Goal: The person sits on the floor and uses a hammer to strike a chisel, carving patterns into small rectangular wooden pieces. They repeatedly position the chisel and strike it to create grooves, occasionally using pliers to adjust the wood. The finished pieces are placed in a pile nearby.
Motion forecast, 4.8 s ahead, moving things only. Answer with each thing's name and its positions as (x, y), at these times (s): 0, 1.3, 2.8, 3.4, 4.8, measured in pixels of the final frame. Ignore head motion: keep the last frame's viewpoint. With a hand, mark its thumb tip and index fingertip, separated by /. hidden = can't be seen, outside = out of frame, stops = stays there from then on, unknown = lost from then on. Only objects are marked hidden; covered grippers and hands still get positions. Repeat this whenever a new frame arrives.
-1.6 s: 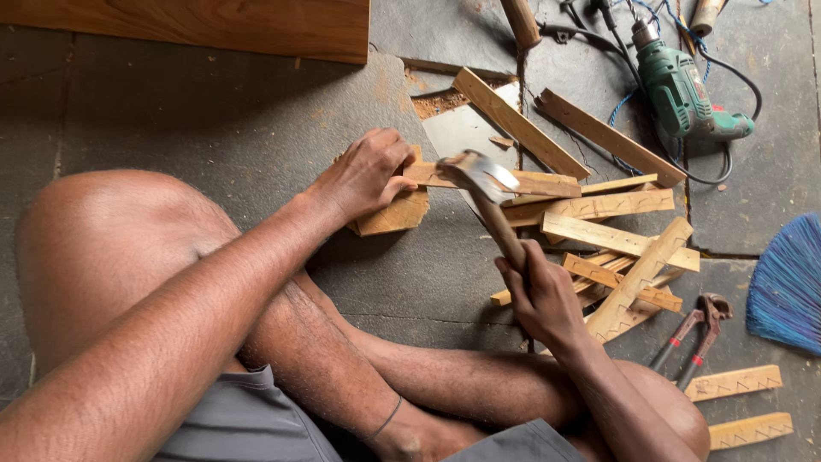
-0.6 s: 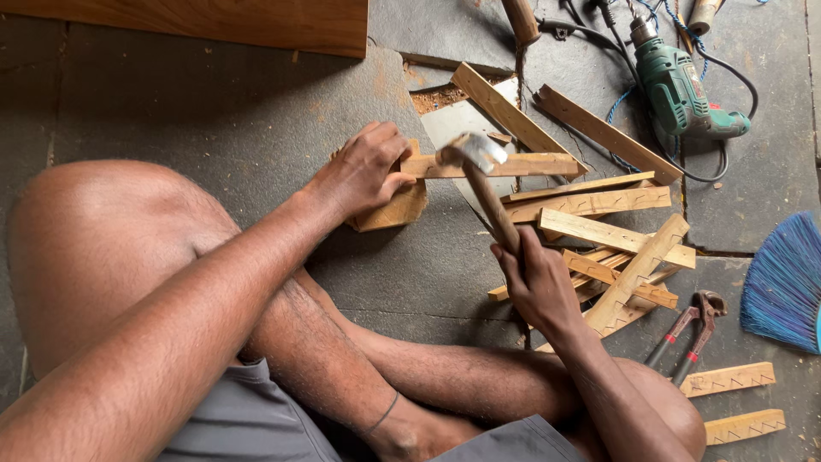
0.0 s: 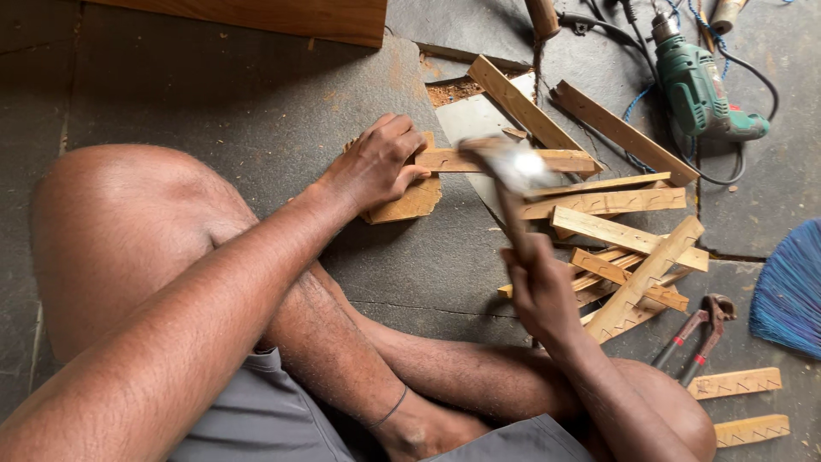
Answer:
claw hammer with wooden handle: (513, 212) (498, 196) (455, 271) (484, 258) (498, 219)
wooden strip with zigzag marks: (494, 160) (502, 158) (776, 361) (724, 395) (724, 395)
wooden strip with zigzag marks: (644, 280) (644, 280) (644, 280) (644, 280) (395, 80)
left hand: (425, 179)/(416, 153) (425, 178)/(416, 153) (752, 396)/(791, 409) (704, 418)/(712, 383) (347, 110)/(371, 85)
right hand: (510, 255)/(512, 251) (510, 236)/(515, 238) (482, 273)/(480, 259) (513, 266)/(509, 253) (490, 234)/(502, 211)

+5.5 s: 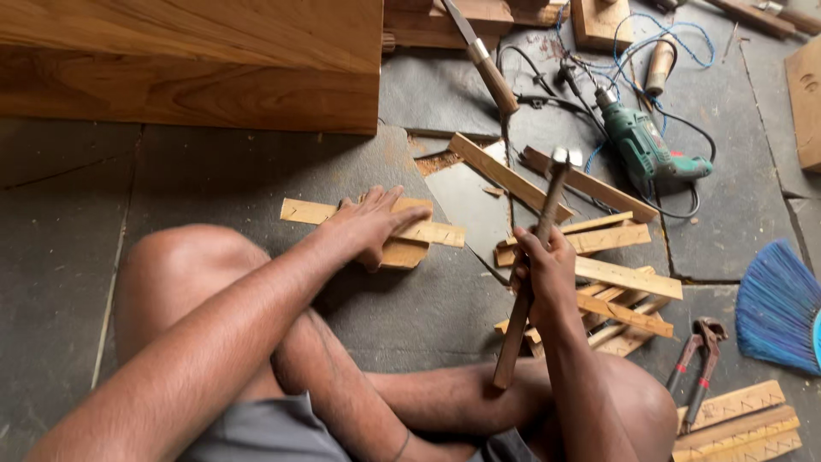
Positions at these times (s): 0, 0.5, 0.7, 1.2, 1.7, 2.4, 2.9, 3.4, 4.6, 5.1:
claw hammer with wooden handle: (539, 250) (521, 286) (498, 291) (472, 301) (501, 316) (512, 322) (490, 309) (495, 296) (475, 301) (482, 300)
wooden strip with zigzag marks: (372, 222) (375, 207) (376, 211) (373, 201) (385, 192) (398, 225) (378, 217) stops
left hand: (370, 269)/(430, 207) (351, 226)/(405, 199) (351, 219)/(404, 208) (344, 204)/(399, 198) (427, 185)/(413, 195) (416, 237)/(410, 190) (373, 234)/(406, 215) (371, 230)/(407, 213) (372, 222)/(411, 210) (378, 234)/(409, 214)
right hand: (516, 230)/(524, 238) (504, 285)/(497, 278) (484, 300)/(477, 289) (461, 294)/(456, 293) (499, 298)/(485, 298) (510, 307)/(496, 305) (473, 312)/(476, 297) (481, 296)/(482, 288) (462, 298)/(473, 272) (468, 296)/(486, 268)

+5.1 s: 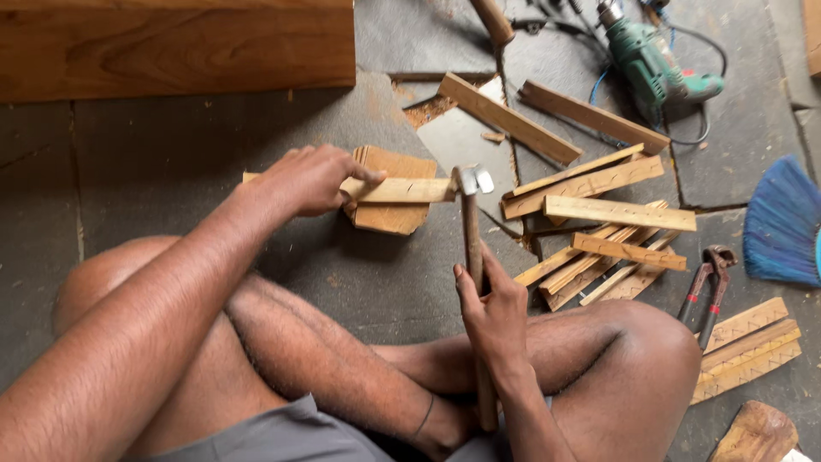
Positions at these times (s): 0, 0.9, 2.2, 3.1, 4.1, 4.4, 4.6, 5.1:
claw hammer with wooden handle: (475, 272) (499, 259) (480, 264) (480, 264) (500, 266) (490, 279) (513, 273) (555, 269)
wooden strip with zigzag marks: (353, 190) (388, 186) (381, 186) (378, 183) (383, 185) (380, 191) (389, 188) (416, 192)
left hand: (351, 209)/(383, 181) (389, 208)/(408, 183) (389, 213)/(404, 190) (390, 208)/(403, 189) (388, 211)/(404, 180) (388, 206)/(402, 182) stops
right hand: (459, 269)/(476, 235) (482, 286)/(506, 239) (464, 273)/(485, 228) (467, 273)/(490, 229) (482, 279)/(515, 230) (471, 283)/(501, 236) (493, 280)/(527, 240) (537, 287)/(547, 257)

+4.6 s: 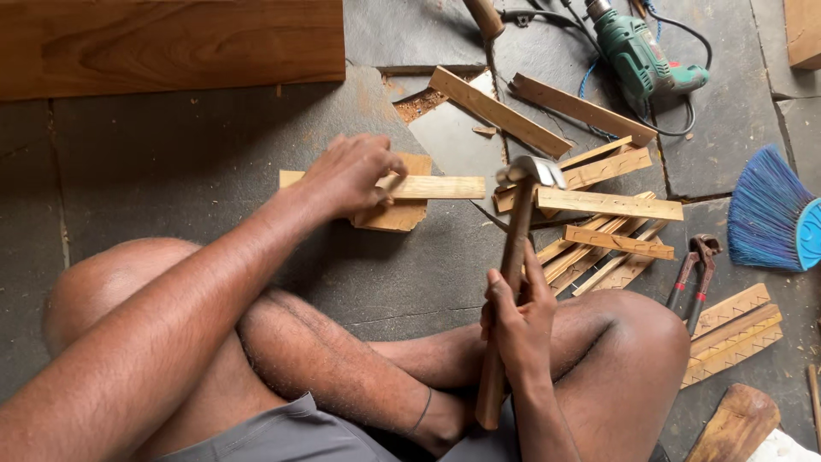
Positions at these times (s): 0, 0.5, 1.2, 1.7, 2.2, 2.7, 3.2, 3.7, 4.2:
claw hammer with wooden handle: (511, 269) (553, 265) (472, 266) (470, 265) (470, 262) (468, 264) (471, 271) (504, 276) (495, 268)
wooden strip with zigzag marks: (385, 186) (412, 190) (418, 185) (420, 183) (420, 181) (421, 184) (424, 185) (447, 196) (444, 189)
left hand: (392, 205)/(402, 179) (391, 205)/(396, 181) (393, 199)/(395, 178) (396, 199)/(398, 178) (397, 194)/(398, 174) (395, 196)/(398, 172) (398, 204)/(396, 188) (412, 212)/(416, 181) (408, 213)/(407, 179)
right hand: (491, 277)/(524, 236) (536, 283)/(545, 253) (458, 277)/(477, 224) (459, 276)/(478, 223) (460, 270)/(480, 219) (453, 272)/(478, 224) (453, 283)/(481, 236) (486, 290)/(520, 246) (476, 288)/(509, 239)

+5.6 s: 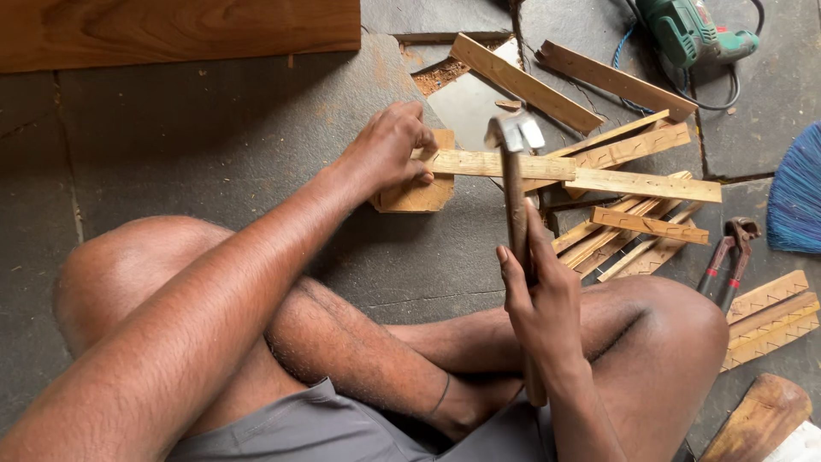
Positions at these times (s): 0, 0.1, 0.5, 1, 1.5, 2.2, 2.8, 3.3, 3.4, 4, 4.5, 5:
claw hammer with wooden handle: (518, 237) (523, 235) (503, 244) (514, 254) (570, 236) (502, 248) (508, 244) (509, 241) (532, 221) (538, 209) (515, 235) (496, 240)
wooden strip with zigzag marks: (475, 163) (476, 161) (475, 160) (472, 164) (491, 163) (503, 166) (499, 163) stops
left hand: (433, 183)/(430, 157) (434, 181)/(430, 155) (436, 182)/(430, 155) (406, 183)/(411, 146) (423, 179)/(419, 153) stops
right hand: (504, 255)/(532, 201) (506, 257)/(539, 202) (487, 259)/(517, 208) (497, 262)/(523, 217) (547, 259)/(589, 213) (487, 257)/(510, 207) (492, 256)/(516, 205) (495, 250)/(515, 196) (516, 229)/(539, 174) (520, 233)/(550, 177) (497, 251)/(512, 201) (483, 251)/(505, 193)

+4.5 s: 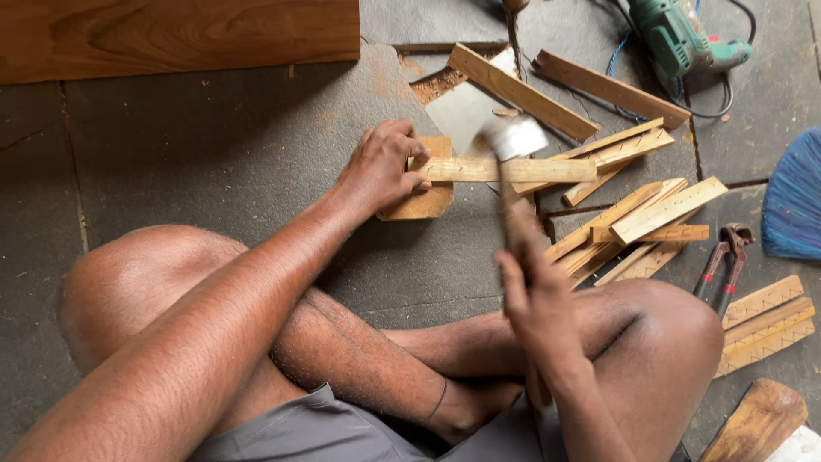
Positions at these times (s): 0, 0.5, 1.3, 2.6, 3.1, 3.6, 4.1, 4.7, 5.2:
claw hammer with wooden handle: (517, 244) (499, 251) (529, 251) (498, 250) (506, 244) (499, 246) (497, 287) (477, 299) (477, 299)
wooden strip with zigzag marks: (498, 169) (500, 166) (508, 177) (532, 162) (531, 160) (531, 154) (526, 146) (698, 269) (780, 380)
left hand: (430, 190)/(422, 167) (430, 188)/(423, 162) (448, 191)/(443, 170) (446, 183)/(447, 163) (449, 186)/(443, 163) (448, 182)/(441, 162) (456, 155)/(454, 131) (534, 265)/(539, 246) (505, 209)/(504, 167)
right hand: (499, 261)/(514, 211) (486, 261)/(508, 204) (511, 263)/(544, 214) (482, 257)/(512, 208) (489, 259)/(522, 211) (483, 262)/(515, 212) (482, 286)/(515, 245) (621, 233)/(628, 203) (736, 367)/(777, 370)

